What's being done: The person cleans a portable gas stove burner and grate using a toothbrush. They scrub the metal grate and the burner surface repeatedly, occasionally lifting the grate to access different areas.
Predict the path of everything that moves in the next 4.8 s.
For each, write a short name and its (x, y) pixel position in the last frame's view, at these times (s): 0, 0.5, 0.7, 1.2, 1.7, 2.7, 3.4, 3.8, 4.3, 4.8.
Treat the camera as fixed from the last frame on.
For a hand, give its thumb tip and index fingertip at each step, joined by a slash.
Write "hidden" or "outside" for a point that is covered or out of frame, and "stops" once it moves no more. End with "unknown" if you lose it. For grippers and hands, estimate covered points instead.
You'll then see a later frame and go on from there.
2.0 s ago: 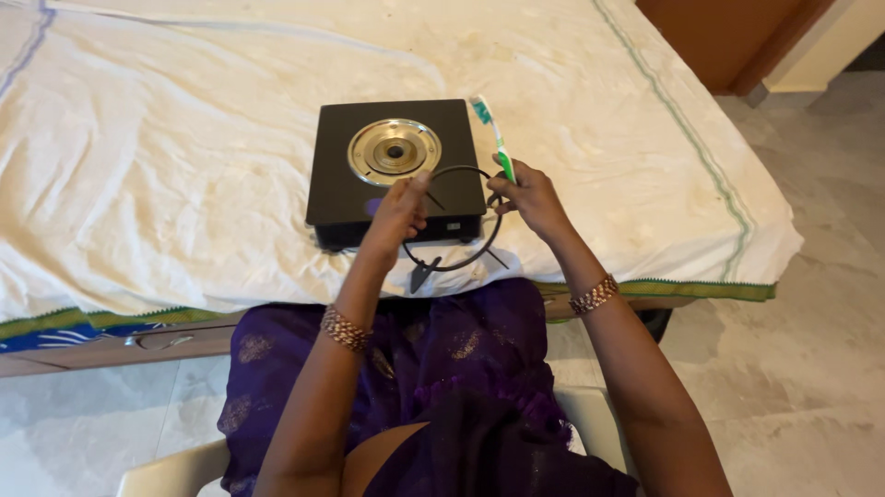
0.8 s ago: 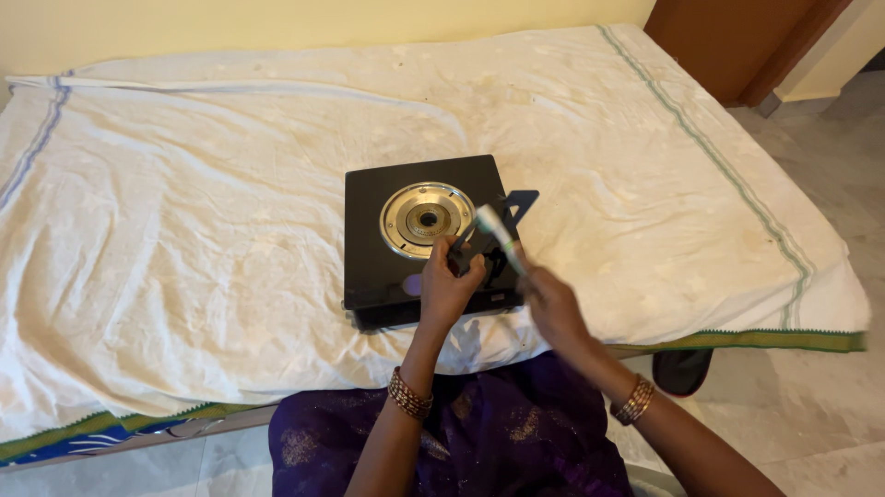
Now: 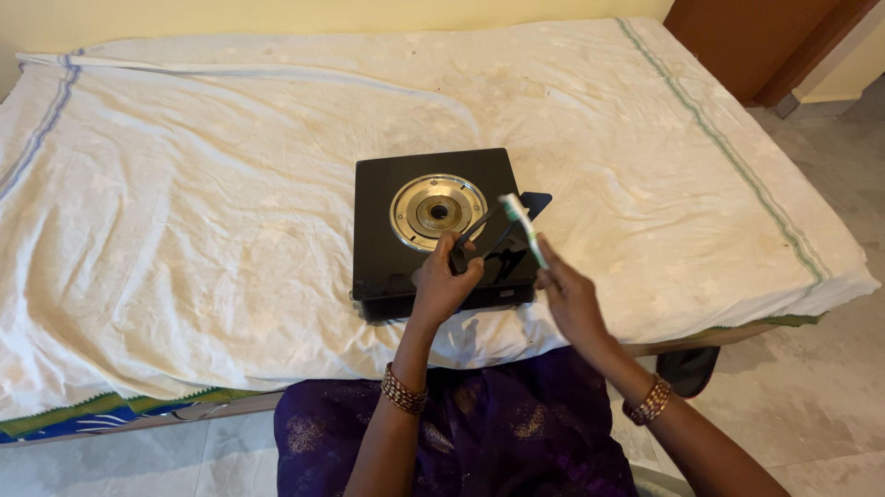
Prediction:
green and white toothbrush: (532, 239) (494, 267) (531, 245) (533, 253) (555, 260) (516, 268) (504, 288) (484, 329) (490, 317) (515, 322)
left hand: (480, 260)/(467, 249) (477, 260)/(467, 246) (472, 261)/(464, 253) (467, 259)/(459, 252) (465, 257)/(457, 247) (469, 254)/(460, 246) (465, 251)/(458, 246) (474, 244)/(461, 241) (470, 242)/(461, 240) (468, 238)/(456, 241)
right hand: (538, 279)/(533, 235) (520, 299)/(508, 256) (537, 275)/(532, 234) (537, 267)/(534, 233) (563, 276)/(544, 247) (533, 295)/(511, 259) (518, 306)/(501, 273) (480, 332)/(472, 299) (494, 327)/(479, 293) (544, 345)/(506, 315)

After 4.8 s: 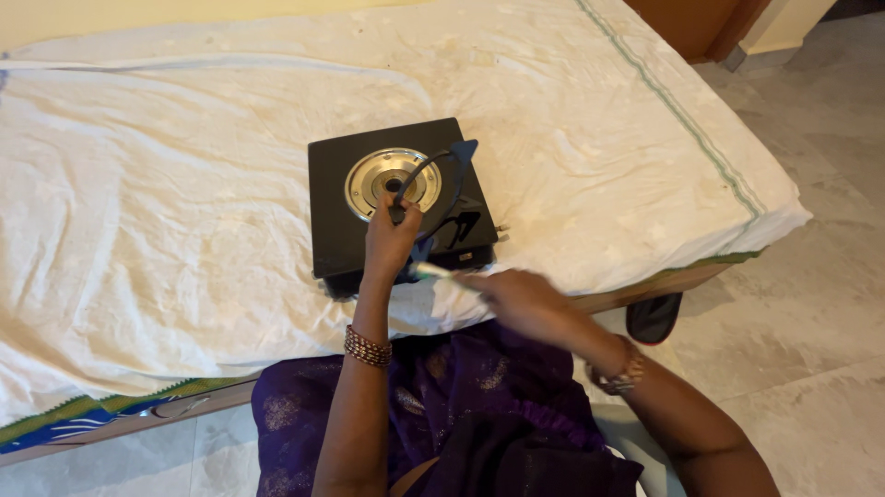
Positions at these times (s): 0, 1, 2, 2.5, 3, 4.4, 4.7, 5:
green and white toothbrush: (467, 282) (445, 228) (490, 231) (486, 216) (492, 224) (499, 222) (501, 222) (498, 194)
left hand: (416, 205)/(406, 209) (422, 221)/(412, 212) (415, 218)/(406, 219) stops
right hand: (496, 300)/(459, 276) (468, 260)/(443, 227) (506, 243)/(477, 214) (504, 243)/(480, 207) (498, 230)/(482, 204) (507, 244)/(490, 213) (511, 245)/(494, 212) (502, 217)/(500, 182)

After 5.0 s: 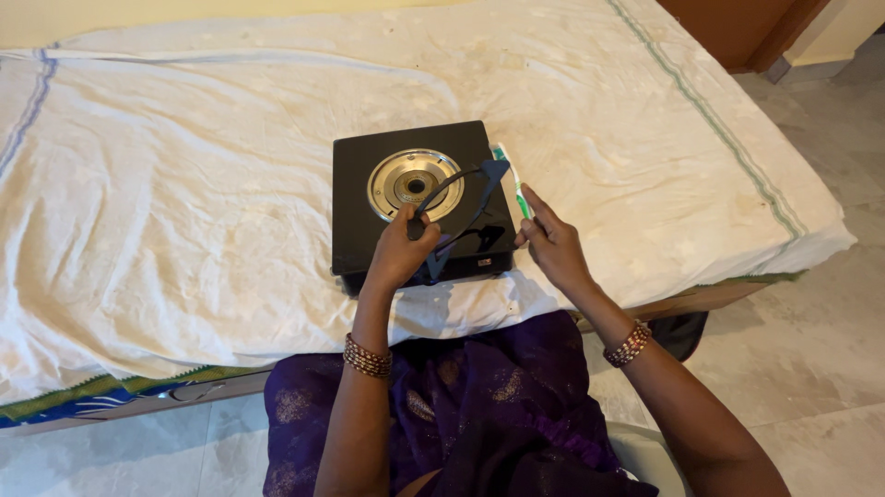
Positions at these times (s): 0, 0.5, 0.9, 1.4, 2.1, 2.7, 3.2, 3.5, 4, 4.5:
green and white toothbrush: (523, 202) (511, 214) (535, 189) (473, 244) (517, 205) (502, 214) (604, 178) (627, 206) (578, 176) (482, 191)
left hand: (435, 226)/(423, 225) (434, 227)/(422, 228) (438, 230)/(424, 228) (450, 238)/(435, 226) (448, 233)/(432, 230) (450, 233)/(432, 226) (453, 232)/(438, 229) (454, 232)/(438, 229) (441, 223)/(426, 227) (438, 232)/(421, 235)
right hand: (525, 226)/(525, 190) (518, 235)/(513, 202) (535, 226)/(537, 179) (501, 282)/(477, 238) (530, 244)/(516, 197) (520, 254)/(502, 205) (604, 223)/(610, 181) (621, 236)/(633, 197) (574, 213)/(584, 175) (495, 228)/(478, 185)

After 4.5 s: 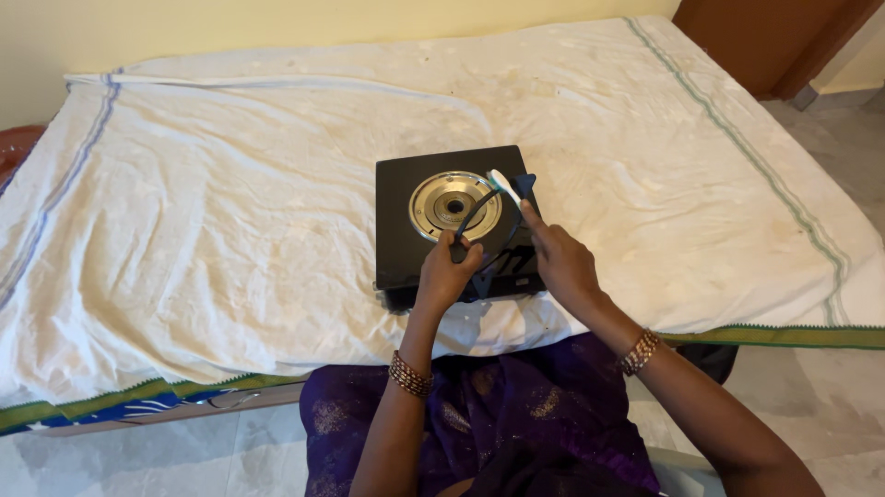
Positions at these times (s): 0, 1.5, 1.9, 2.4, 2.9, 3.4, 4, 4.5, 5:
black metal stove grate: (489, 232) (459, 223) (437, 227) (432, 224) (421, 218) (418, 205) (397, 202) (382, 208) (536, 213)
green and white toothbrush: (526, 208) (499, 283) (526, 247) (516, 248) (517, 245) (517, 245) (506, 285) (539, 272) (631, 228)
left hand: (480, 246)/(463, 249) (440, 230)/(438, 238) (410, 229)/(412, 238) (392, 234)/(395, 240) (372, 235)/(376, 240) (354, 238)/(361, 247) (339, 246)/(355, 253) (319, 249)/(340, 257) (465, 254)/(486, 238)
right hand: (536, 244)/(522, 202) (511, 310)/(497, 268) (543, 267)/(520, 239) (532, 274)/(511, 244) (537, 271)/(511, 242) (526, 277)/(515, 244) (527, 311)/(506, 271) (550, 308)/(528, 262) (596, 246)/(592, 257)

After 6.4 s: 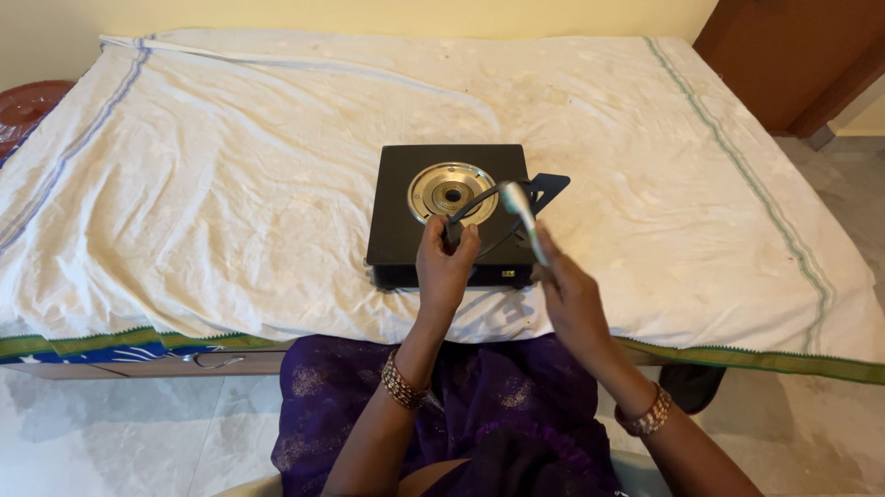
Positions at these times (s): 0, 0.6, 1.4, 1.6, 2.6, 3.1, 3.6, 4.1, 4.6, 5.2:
black metal stove grate: (495, 224) (499, 224) (478, 224) (466, 232) (291, 239) (299, 245) (324, 223) (453, 206) (454, 211) (487, 199)
green and white toothbrush: (534, 237) (549, 235) (533, 234) (500, 245) (305, 223) (322, 225) (337, 205) (524, 214) (517, 249) (532, 249)
left hand: (474, 227)/(462, 232) (482, 230)/(467, 232) (460, 230)/(450, 228) (449, 232)/(434, 240) (270, 250)/(267, 254) (278, 258)/(274, 262) (305, 233)/(301, 239) (408, 210)/(414, 221) (406, 192)/(415, 210) (447, 174)/(451, 196)
right hand: (536, 272)/(541, 219) (543, 274)/(559, 218) (524, 274)/(536, 221) (499, 283)/(500, 228) (317, 252)/(292, 214) (327, 252)/(317, 216) (358, 247)/(333, 196) (520, 242)/(530, 199) (523, 267)/(514, 237) (542, 269)/(528, 237)

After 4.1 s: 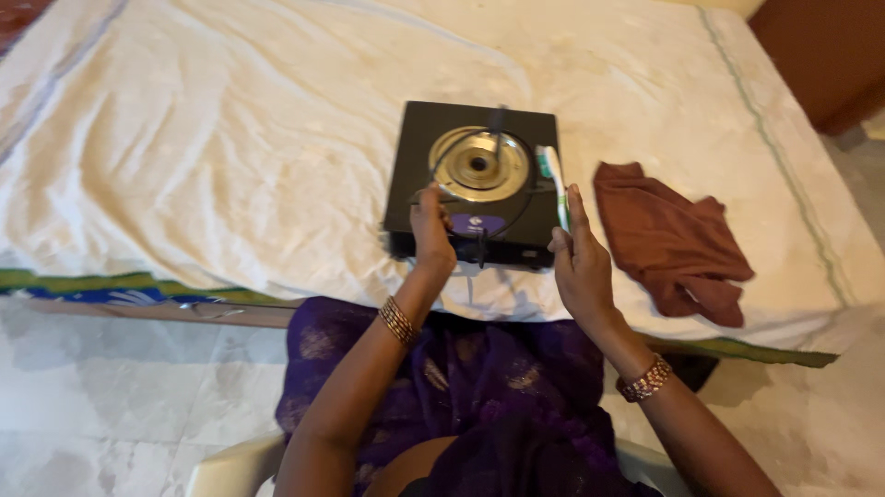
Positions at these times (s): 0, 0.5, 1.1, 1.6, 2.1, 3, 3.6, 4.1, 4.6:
black metal stove grate: (481, 182) (477, 184) (516, 175) (516, 182) stops
green and white toothbrush: (563, 203) (543, 235) (558, 235) (543, 250) (536, 245) (534, 243) (551, 241) stops
left hand: (431, 182)/(436, 194) (428, 158)/(435, 179) (476, 144)/(477, 168) (477, 161)/(486, 167) (468, 162)/(482, 166) stops
right hand: (554, 233)/(573, 187) (548, 255)/(541, 221) (565, 258)/(555, 222) (552, 266)/(541, 236) (547, 265)/(535, 229) (544, 265)/(533, 231) (554, 260)/(545, 229) stops

